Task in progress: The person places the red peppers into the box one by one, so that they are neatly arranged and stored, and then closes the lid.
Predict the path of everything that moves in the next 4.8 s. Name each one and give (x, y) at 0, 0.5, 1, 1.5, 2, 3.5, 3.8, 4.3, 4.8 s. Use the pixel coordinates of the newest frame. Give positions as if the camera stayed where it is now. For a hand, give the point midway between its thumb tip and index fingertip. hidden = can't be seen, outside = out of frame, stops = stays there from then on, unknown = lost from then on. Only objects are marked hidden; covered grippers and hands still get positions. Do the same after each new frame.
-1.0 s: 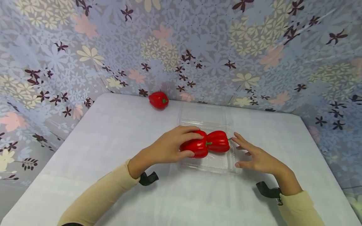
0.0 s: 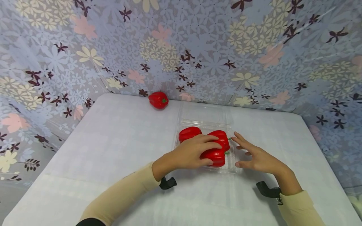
red bell pepper: (212, 156) (214, 158) (218, 159) (218, 160) (218, 160) (215, 159) stops
left hand: (220, 154) (222, 156) (225, 157) (224, 156) (224, 161) (213, 153) (204, 147) (176, 113) (160, 101)

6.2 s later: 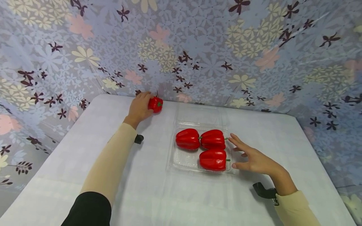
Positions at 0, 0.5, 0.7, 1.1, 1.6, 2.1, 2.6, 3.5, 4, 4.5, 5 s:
red bell pepper: (154, 105) (153, 107) (151, 108) (152, 111) (152, 112) (153, 113) (152, 123) (154, 139) (159, 140) (171, 142) (183, 148)
left hand: (158, 104) (159, 106) (157, 107) (160, 109) (160, 110) (162, 111) (160, 121) (162, 140) (168, 141) (181, 144) (192, 150)

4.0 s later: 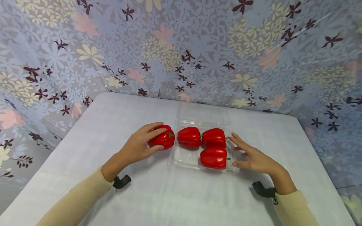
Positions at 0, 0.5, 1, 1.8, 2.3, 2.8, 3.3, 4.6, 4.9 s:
red bell pepper: (161, 137) (173, 139) (185, 145) (187, 150) (185, 149) (186, 151) (188, 155) stops
left hand: (170, 139) (183, 141) (194, 148) (197, 150) (197, 150) (197, 152) (197, 156) (181, 126) (181, 115)

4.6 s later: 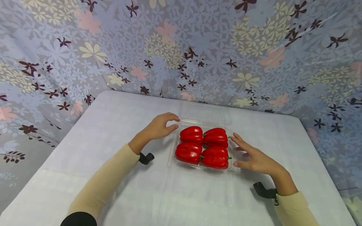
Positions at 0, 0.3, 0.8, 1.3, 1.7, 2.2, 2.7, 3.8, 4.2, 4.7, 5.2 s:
clear plastic box with hinged lid: (204, 138) (204, 138) (204, 138) (204, 138) (203, 138) (203, 136) (203, 132) (203, 127) (203, 127) stops
left hand: (182, 123) (183, 113) (183, 109) (184, 110) (185, 110) (185, 109) (185, 101) (185, 93) stops
right hand: (234, 149) (234, 149) (233, 150) (233, 150) (233, 150) (233, 150) (233, 150) (239, 137) (246, 106) (240, 100) (240, 99)

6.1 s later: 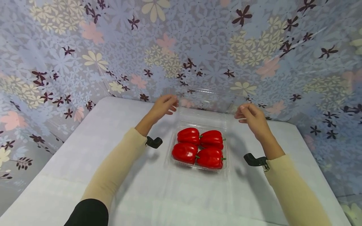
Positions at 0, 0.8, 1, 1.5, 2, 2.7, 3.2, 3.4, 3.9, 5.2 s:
clear plastic box with hinged lid: (201, 131) (200, 132) (200, 133) (199, 132) (199, 135) (200, 139) (200, 142) stops
left hand: (182, 100) (180, 103) (180, 103) (180, 102) (178, 110) (178, 118) (178, 130) (177, 134) (176, 142) (175, 147)
right hand: (242, 108) (241, 110) (241, 111) (241, 110) (239, 117) (237, 127) (235, 140) (233, 143) (230, 147) (230, 154)

